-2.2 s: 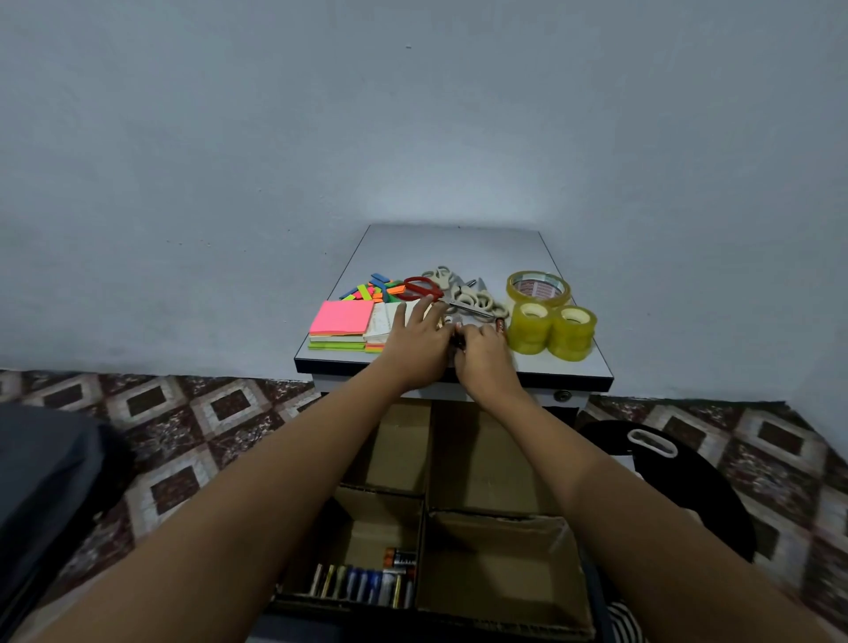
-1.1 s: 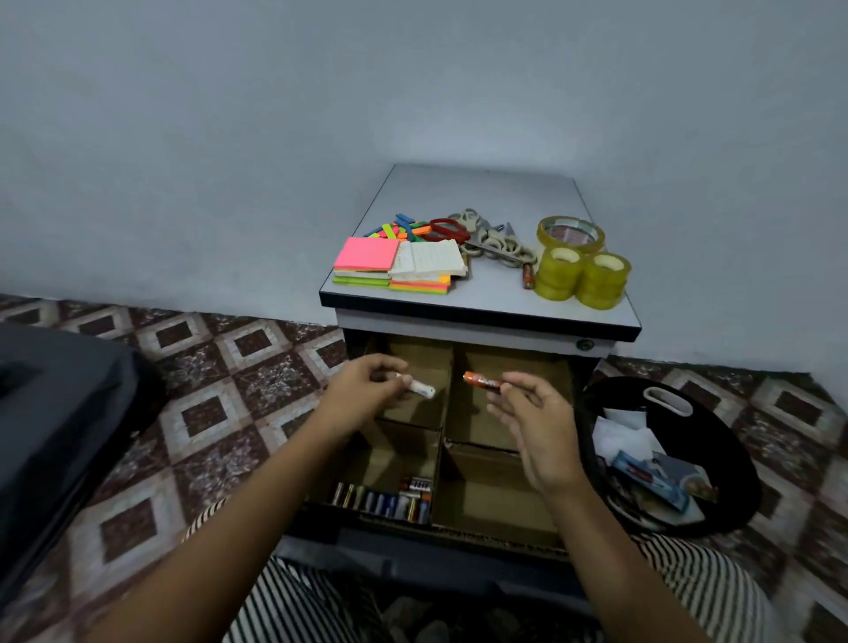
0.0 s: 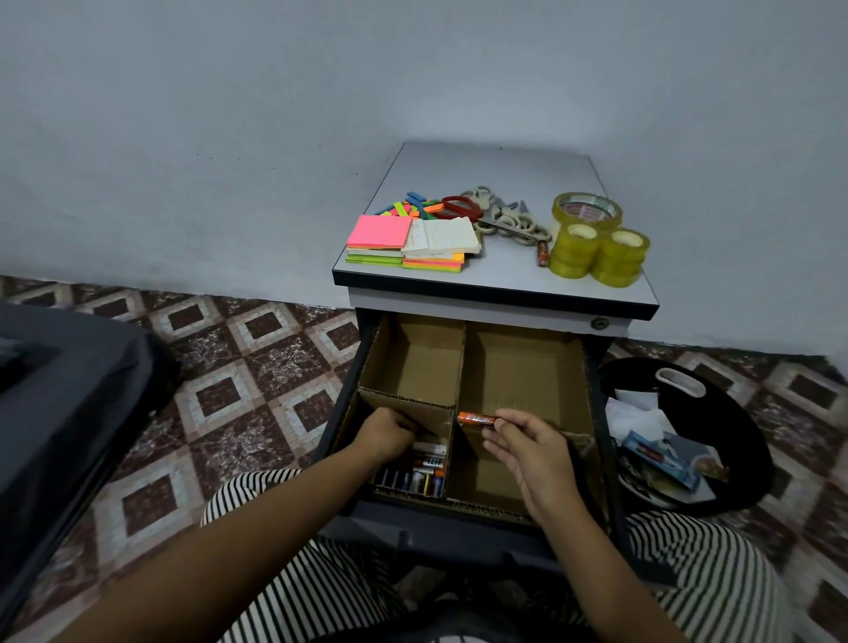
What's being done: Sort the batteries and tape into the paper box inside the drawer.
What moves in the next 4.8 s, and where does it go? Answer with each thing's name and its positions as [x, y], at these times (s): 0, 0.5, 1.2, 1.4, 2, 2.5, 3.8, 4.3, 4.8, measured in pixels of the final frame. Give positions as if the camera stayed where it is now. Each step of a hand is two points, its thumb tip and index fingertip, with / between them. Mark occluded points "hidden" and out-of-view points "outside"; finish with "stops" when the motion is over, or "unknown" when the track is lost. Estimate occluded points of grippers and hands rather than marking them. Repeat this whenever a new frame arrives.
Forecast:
orange battery: [476, 419] [474, 420] [463, 426] [454, 424] hidden hidden hidden [406, 451] [406, 451]
left hand: [407, 437]/[415, 438] [407, 437]/[421, 438] [447, 426]/[451, 425] [436, 424]/[440, 424] [394, 432]/[388, 437] [413, 453]/[396, 459] [419, 451]/[413, 429] [460, 320]/[457, 315] [482, 257]/[485, 237]
right hand: [496, 422]/[493, 412] [494, 425]/[492, 413] [479, 429]/[478, 417] [477, 427]/[476, 417] [556, 405]/[549, 395] [559, 413]/[553, 406] [556, 416]/[549, 409] [537, 319]/[533, 307] [534, 275]/[535, 252]

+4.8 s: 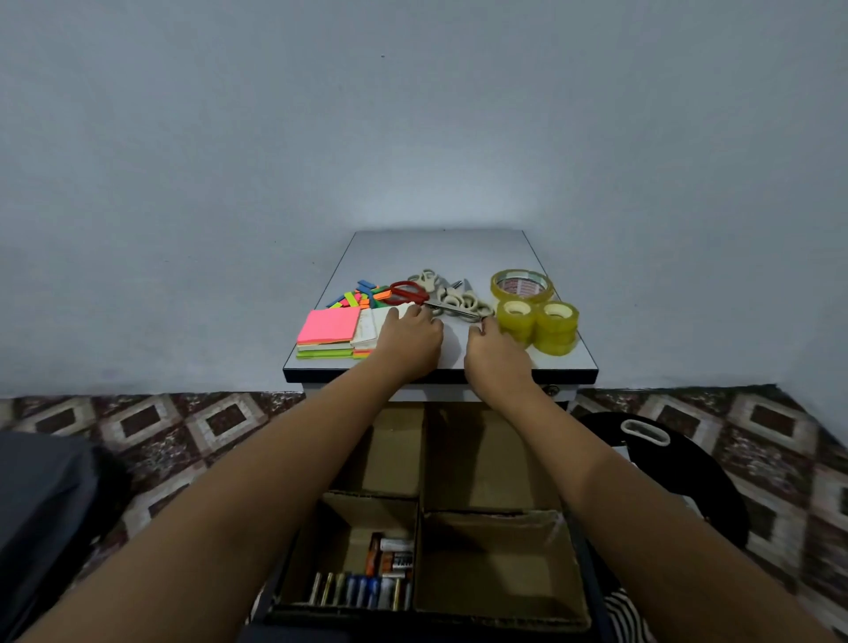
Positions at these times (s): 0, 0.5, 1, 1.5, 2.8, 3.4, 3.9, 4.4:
orange battery: [484, 336] [484, 339] [484, 343] [472, 378] [454, 519] [451, 521] [452, 512] [403, 497]
thin gold battery: hidden hidden hidden [420, 404] [365, 552] [363, 551] hidden hidden
left hand: [430, 339]/[431, 319] [431, 357]/[434, 336] [423, 378]/[448, 346] [417, 394]/[416, 372] [356, 533]/[359, 541] [355, 531]/[362, 529] [453, 509]/[453, 489] [405, 497]/[406, 488]
right hand: [480, 353]/[478, 329] [474, 354]/[476, 343] [492, 384]/[480, 360] [476, 374]/[474, 364] [463, 499]/[462, 490] stops

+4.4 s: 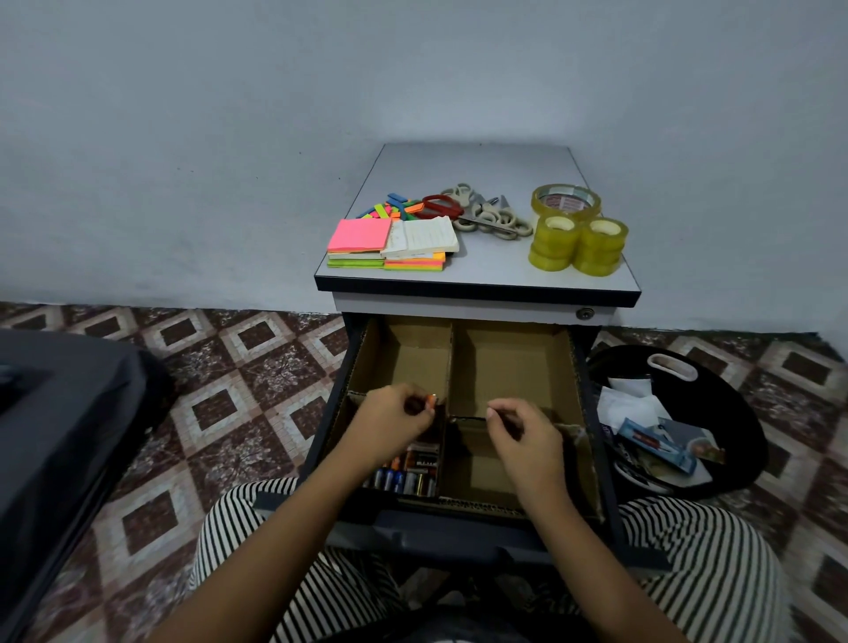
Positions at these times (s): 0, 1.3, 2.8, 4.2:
orange battery: [431, 402] hidden [380, 445] [380, 445]
left hand: [432, 403]/[433, 395] [380, 438]/[379, 448] [443, 226]/[436, 234] [466, 343]/[467, 318]
right hand: [487, 413]/[484, 404] [544, 426]/[546, 418] [466, 254]/[463, 245] [478, 324]/[482, 318]

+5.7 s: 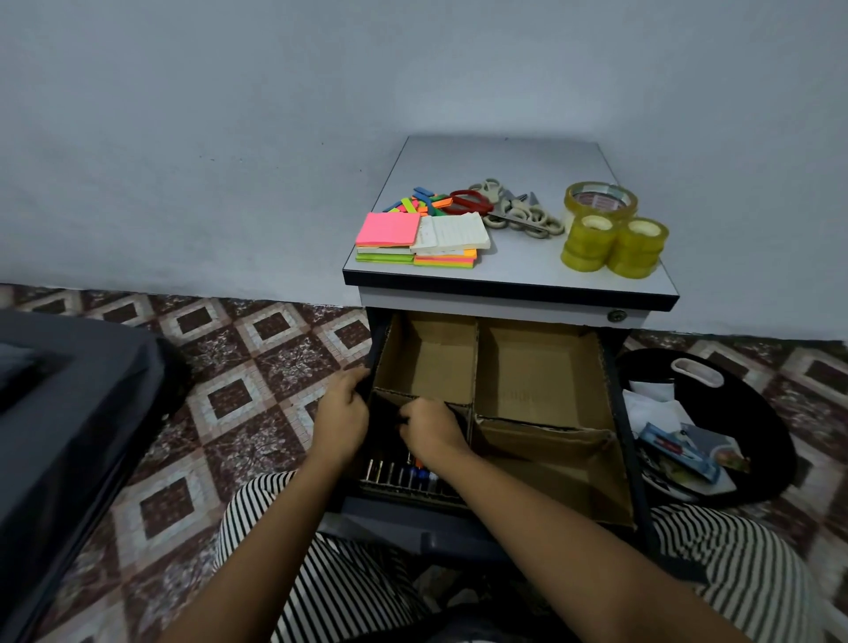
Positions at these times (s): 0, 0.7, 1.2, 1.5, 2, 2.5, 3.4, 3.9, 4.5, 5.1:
cream masking tape roll: [598, 212] [598, 212] [598, 212] [598, 212] [598, 212] [598, 212] [598, 212] [598, 211] [576, 168] [501, 248]
large clear yellowish tape roll: [600, 200] [600, 200] [600, 200] [600, 200] [600, 200] [600, 200] [597, 197] [599, 200] [580, 150] [509, 227]
left hand: [350, 392]/[366, 367] [351, 396]/[366, 373] [353, 396]/[367, 374] [361, 391]/[367, 374] [367, 390]/[368, 370] [408, 241]/[413, 226] [562, 194]/[563, 184] [552, 215]/[569, 218] [536, 154]/[547, 145] [465, 231]/[462, 232]
right hand: [404, 424]/[396, 429] [402, 447]/[395, 441] [397, 437]/[395, 432] [423, 398]/[418, 394] [499, 305]/[492, 299] [488, 228]/[483, 231] [608, 183]/[609, 189] [632, 203]/[643, 201] [619, 150]/[614, 164] [551, 208]/[544, 222]

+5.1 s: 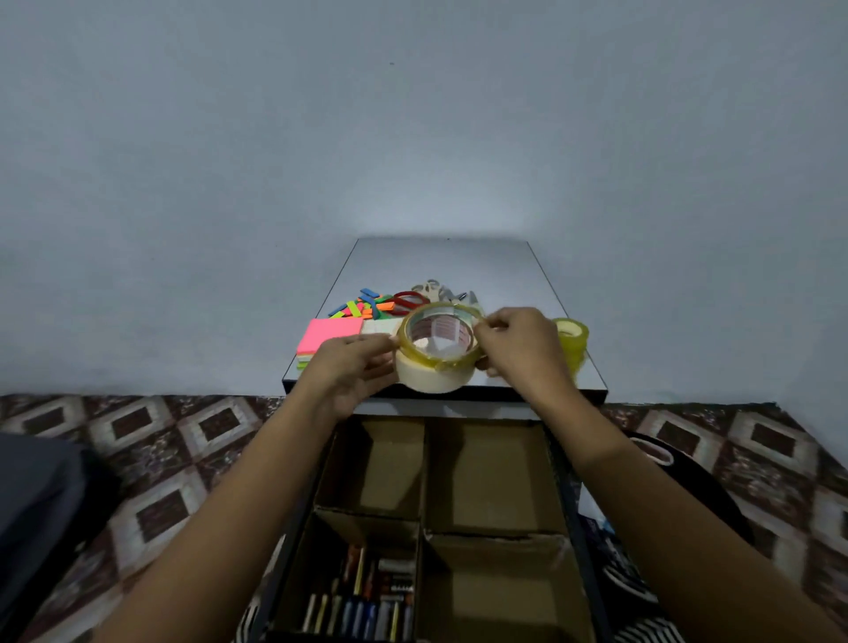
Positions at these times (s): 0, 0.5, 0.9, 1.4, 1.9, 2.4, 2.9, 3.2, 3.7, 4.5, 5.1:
cream masking tape roll: [435, 358] [401, 480] [390, 461] [392, 455] [386, 459] [375, 462] stops
large clear yellowish tape roll: [441, 337] [413, 459] [450, 481] [453, 490] [450, 495] [454, 499] [421, 467] [377, 457] stops
left hand: [399, 343]/[397, 343] [366, 464]/[375, 456] [367, 462]/[365, 460] [379, 448]/[369, 458] [386, 459]/[368, 447] [406, 475]/[402, 478] [354, 448]/[360, 440] [335, 478]/[320, 444] [327, 474]/[315, 449] stops
right hand: [477, 320]/[472, 331] [450, 437]/[447, 436] [480, 482]/[475, 475] [483, 487]/[481, 484] [483, 489]/[482, 483] [487, 490]/[484, 483] [450, 466]/[448, 458] [399, 454]/[410, 438] [383, 453]/[389, 452] [425, 381]/[422, 370] [531, 344]/[532, 333]

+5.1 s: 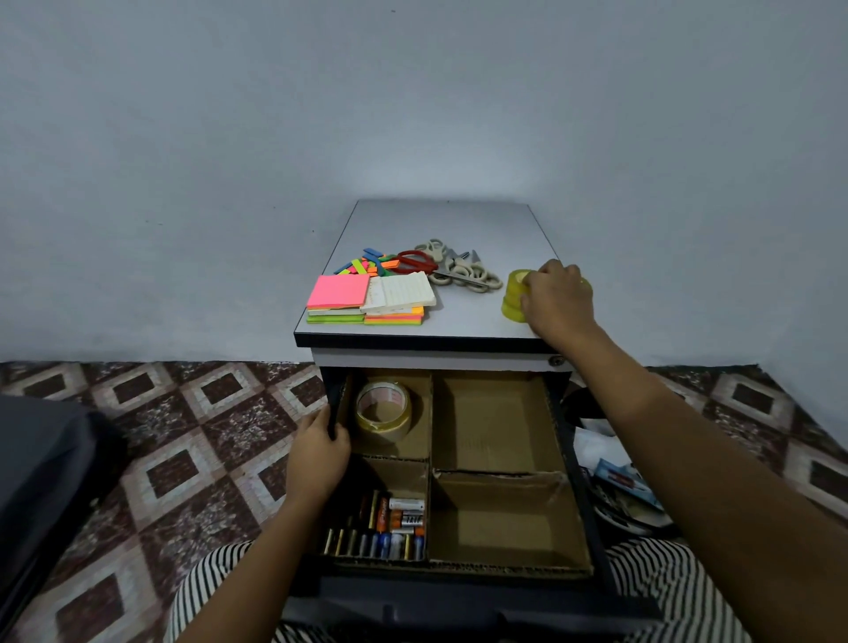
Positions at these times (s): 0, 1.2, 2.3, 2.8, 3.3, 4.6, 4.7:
small yellow tape roll: [523, 281] [521, 281] [392, 432] [370, 437] hidden hidden hidden
small yellow tape roll: [517, 298] [518, 292] [335, 409] [328, 415] [329, 416] [332, 418] [339, 417]
left hand: [339, 422]/[330, 400] [531, 302]/[513, 277] [348, 422]/[322, 392] [339, 423]/[312, 397] [342, 424]/[317, 397] [342, 431]/[330, 414] [349, 433]/[340, 416]
right hand: [534, 297]/[535, 287] [533, 288]/[531, 278] [401, 436]/[393, 422] [384, 444]/[373, 445] [383, 444]/[385, 448] [375, 431]/[369, 433] [382, 417]/[375, 414]

